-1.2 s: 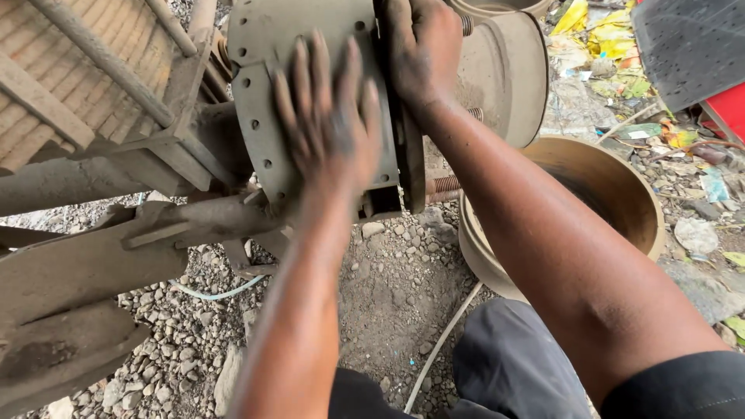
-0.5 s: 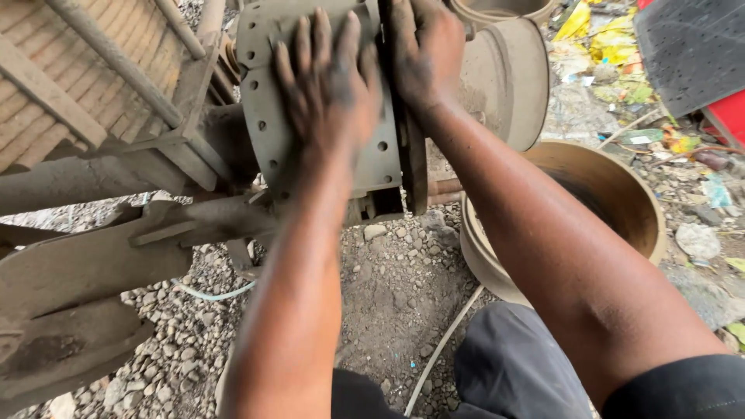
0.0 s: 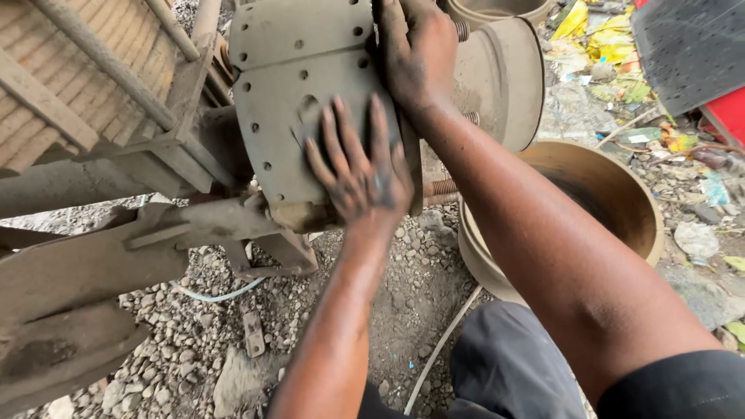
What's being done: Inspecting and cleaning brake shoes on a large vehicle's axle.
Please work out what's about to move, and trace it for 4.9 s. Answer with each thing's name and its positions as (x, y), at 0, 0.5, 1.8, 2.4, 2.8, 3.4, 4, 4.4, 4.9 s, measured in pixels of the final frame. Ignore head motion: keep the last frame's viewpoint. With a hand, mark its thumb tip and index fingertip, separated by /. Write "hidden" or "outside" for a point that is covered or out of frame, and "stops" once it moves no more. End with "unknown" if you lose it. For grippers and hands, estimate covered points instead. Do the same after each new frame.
grey sandpaper piece: (347, 151) (342, 148) (326, 126) (316, 90) (302, 128) (316, 184) (308, 179) (276, 87) (281, 157)
left hand: (398, 143)/(373, 100) (391, 136)/(371, 91) (379, 93)/(347, 44) (366, 58)/(325, 19) (351, 94)/(309, 50) (359, 149)/(311, 104) (341, 140)/(283, 102) (303, 39)/(251, 3) (329, 117)/(267, 73)

